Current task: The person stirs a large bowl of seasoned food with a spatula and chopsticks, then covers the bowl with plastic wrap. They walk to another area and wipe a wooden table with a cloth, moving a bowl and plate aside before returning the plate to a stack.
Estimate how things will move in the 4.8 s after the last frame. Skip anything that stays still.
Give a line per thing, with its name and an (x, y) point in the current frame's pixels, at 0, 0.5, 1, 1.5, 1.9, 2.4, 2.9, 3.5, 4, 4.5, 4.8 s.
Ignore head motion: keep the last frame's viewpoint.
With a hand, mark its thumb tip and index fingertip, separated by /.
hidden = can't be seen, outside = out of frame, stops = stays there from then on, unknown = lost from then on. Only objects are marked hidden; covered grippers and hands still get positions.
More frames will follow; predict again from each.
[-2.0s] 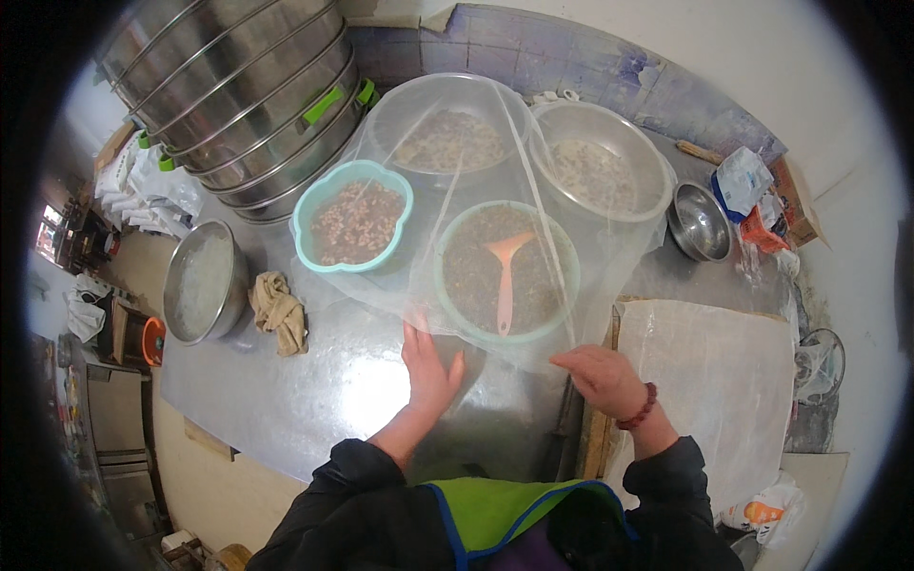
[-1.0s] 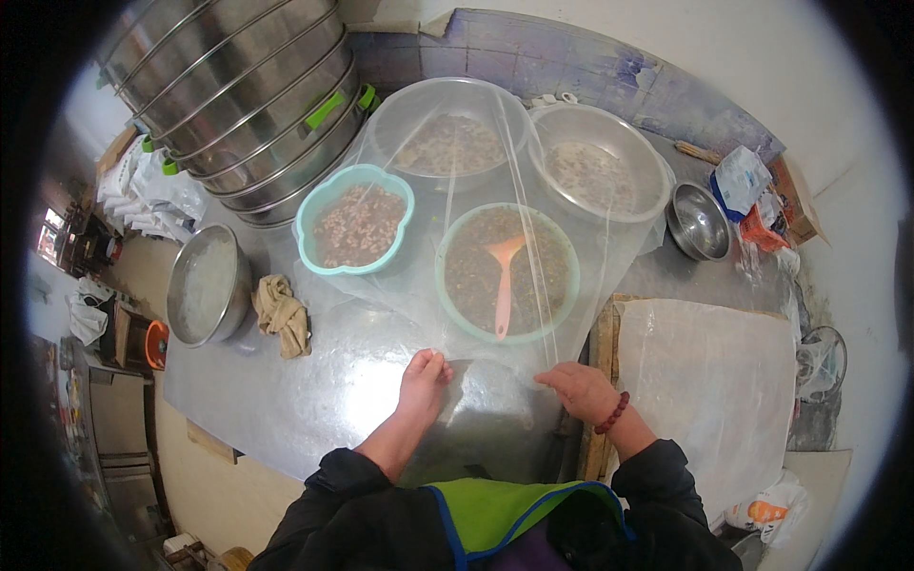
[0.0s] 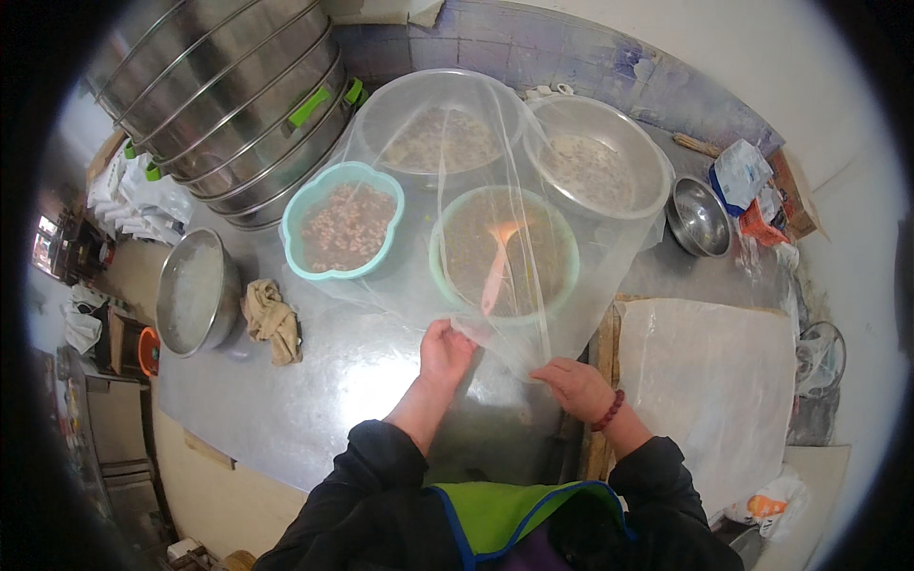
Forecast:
translucent plastic sheet: (483, 226) (482, 223) (124, 386) stops
light green bowl of seasoned filling: (504, 256) (501, 236) stops
beige cleaning cloth: (271, 320) (271, 320) (271, 320) (271, 320) (271, 320) (271, 320) (271, 320) (294, 310) (219, 469) (211, 454) (199, 427)
left hand: (448, 319)/(467, 306) (403, 318)/(402, 310) (428, 377)/(427, 370) (401, 420)/(402, 415) (379, 451)/(378, 440) (275, 519)/(246, 498) (184, 541)/(186, 511) (199, 519)/(205, 502) (191, 461)/(201, 445) (186, 453)/(202, 450) (220, 470)/(210, 456)
right hand: (555, 384)/(538, 375) (531, 386)/(516, 378) (530, 412)/(524, 405) (526, 432)/(519, 424) (510, 451)/(505, 442) (357, 482)/(329, 451) (272, 371)/(279, 337) (293, 308)/(291, 294) (213, 459)/(212, 453) (193, 444)/(202, 445) (182, 429)/(189, 443)

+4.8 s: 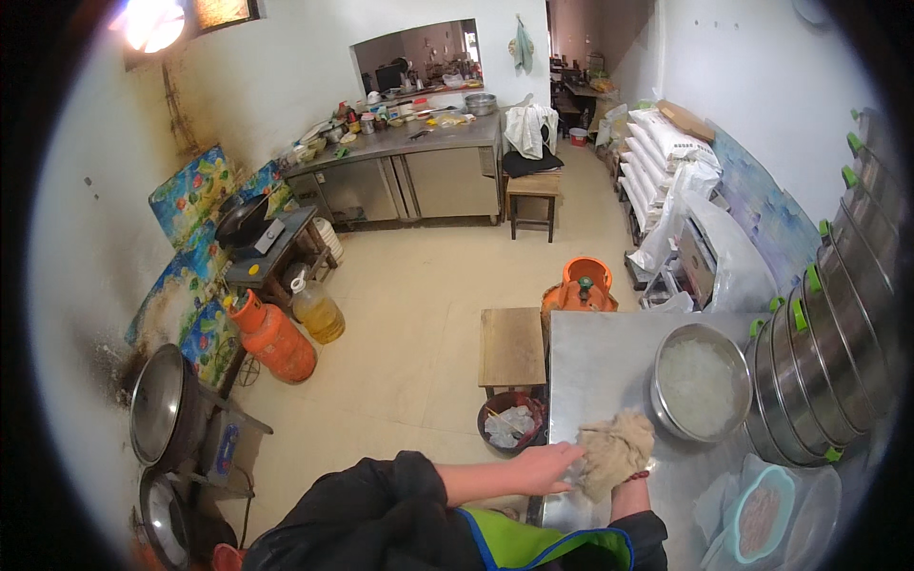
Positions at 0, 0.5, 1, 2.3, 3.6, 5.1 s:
beige cleaning cloth: (614, 451) (564, 446) (562, 457) (563, 428) (606, 387) (606, 387)
left hand: (572, 481)/(577, 458) (570, 459)/(574, 449) (575, 431)/(582, 415) (448, 442)/(448, 434) (362, 292)/(362, 291) (378, 178)/(376, 179)
right hand: (608, 427)/(585, 428) (587, 438)/(574, 433) (565, 442)/(569, 428) (564, 452)/(563, 441) (491, 333)/(500, 330) (455, 190)/(459, 191)

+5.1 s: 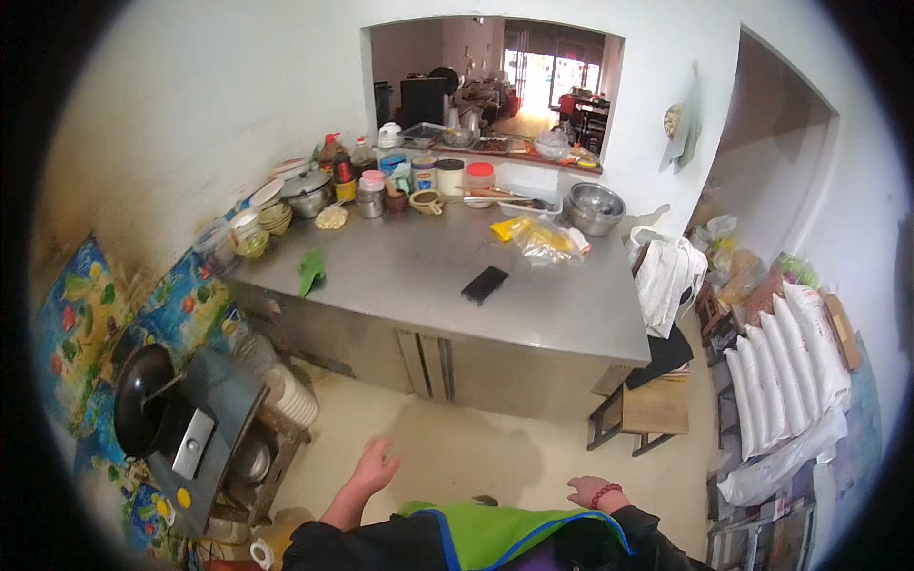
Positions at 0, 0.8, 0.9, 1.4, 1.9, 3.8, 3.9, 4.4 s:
left hand: (399, 458)/(390, 443) (475, 399)/(470, 400) (482, 423)/(481, 421) outside outside unknown
right hand: (570, 497)/(571, 485) (513, 536)/(526, 532) (498, 556)/(511, 553) outside outside unknown

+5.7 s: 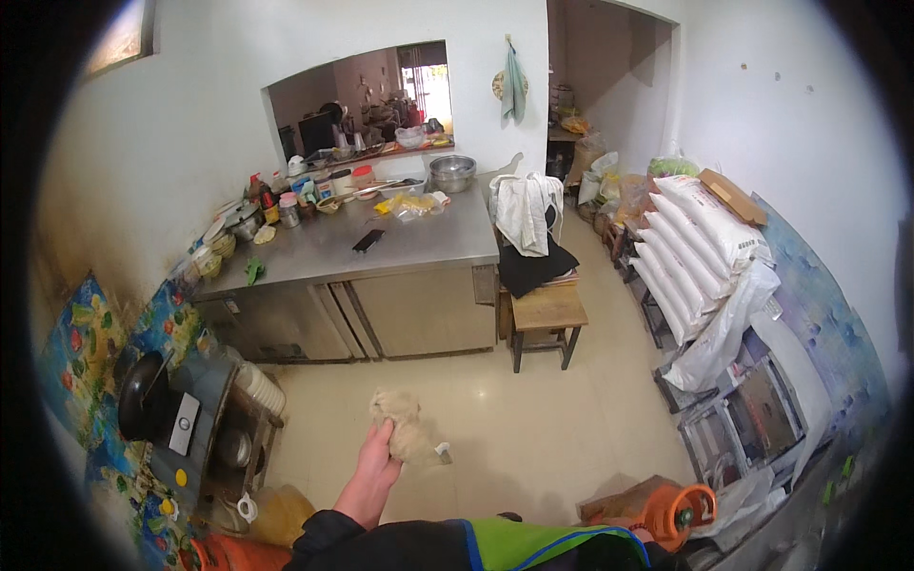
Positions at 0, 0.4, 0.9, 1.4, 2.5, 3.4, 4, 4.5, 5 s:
beige cleaning cloth: (406, 425) (489, 317) (606, 228) (620, 198) (593, 141) (561, 115) (559, 115) (564, 125) (552, 124)
left hand: (387, 420)/(392, 406) (467, 323)/(470, 318) (593, 241)/(594, 241) (604, 212)/(602, 211) (581, 152)/(580, 152) (554, 126)/(554, 126) (522, 128)/(522, 129) (514, 133)/(514, 136) (525, 131)/(525, 135)
right hand: (592, 538)/(594, 529) (604, 433)/(605, 424) (671, 405)/(673, 408) (669, 274)/(669, 277) (594, 158)/(590, 158) (563, 133)/(557, 133) (567, 120)/(567, 123) (567, 143)/(573, 141) (549, 138)/(550, 136)

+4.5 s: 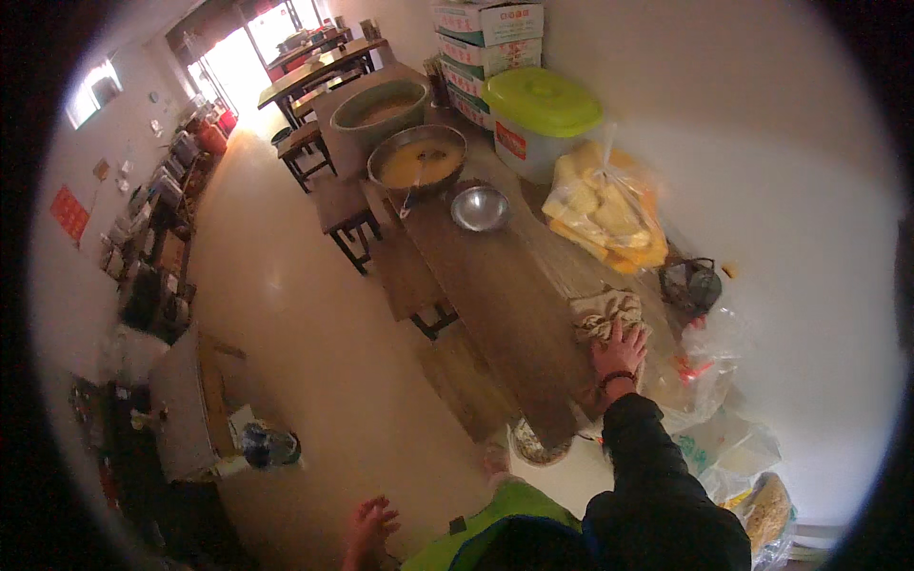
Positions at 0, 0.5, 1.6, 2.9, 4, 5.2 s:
beige cleaning cloth: (607, 317) (523, 279) (498, 314) (466, 248) (614, 329) (279, 163)
small steel bowl: (480, 208) (480, 208) (480, 208) (390, 271) (493, 218) (493, 218)
left hand: (377, 505)/(382, 500) (405, 424)/(411, 421) (459, 237)/(462, 243) (367, 306)/(376, 303) (465, 256)/(471, 265) (235, 281)/(247, 285)
right hand: (596, 341)/(619, 317) (504, 297)/(504, 272) (477, 331)/(485, 306) (441, 261)/(441, 245) (598, 344)/(614, 328) (291, 168)/(284, 151)

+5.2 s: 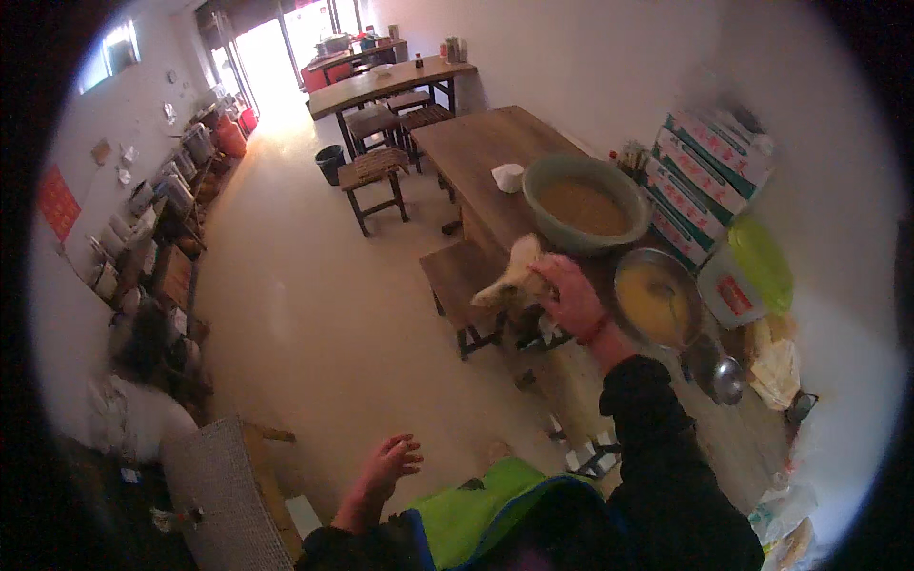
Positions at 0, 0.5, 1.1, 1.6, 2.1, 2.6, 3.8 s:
beige cleaning cloth: (517, 280) (522, 263) (467, 117) (452, 152) (519, 117) (455, 130) (553, 148)
left hand: (403, 441)/(411, 437) (346, 339)/(354, 342) (308, 227)/(314, 234) (334, 173)/(338, 181) (408, 139)/(409, 141) (456, 128)/(460, 119) (459, 132)/(464, 117)
right hand: (544, 296)/(535, 265) (517, 263)/(521, 256) (477, 126)/(487, 119) (435, 166)/(445, 151) (512, 117)/(520, 114) (441, 132)/(452, 127) (546, 149)/(554, 147)

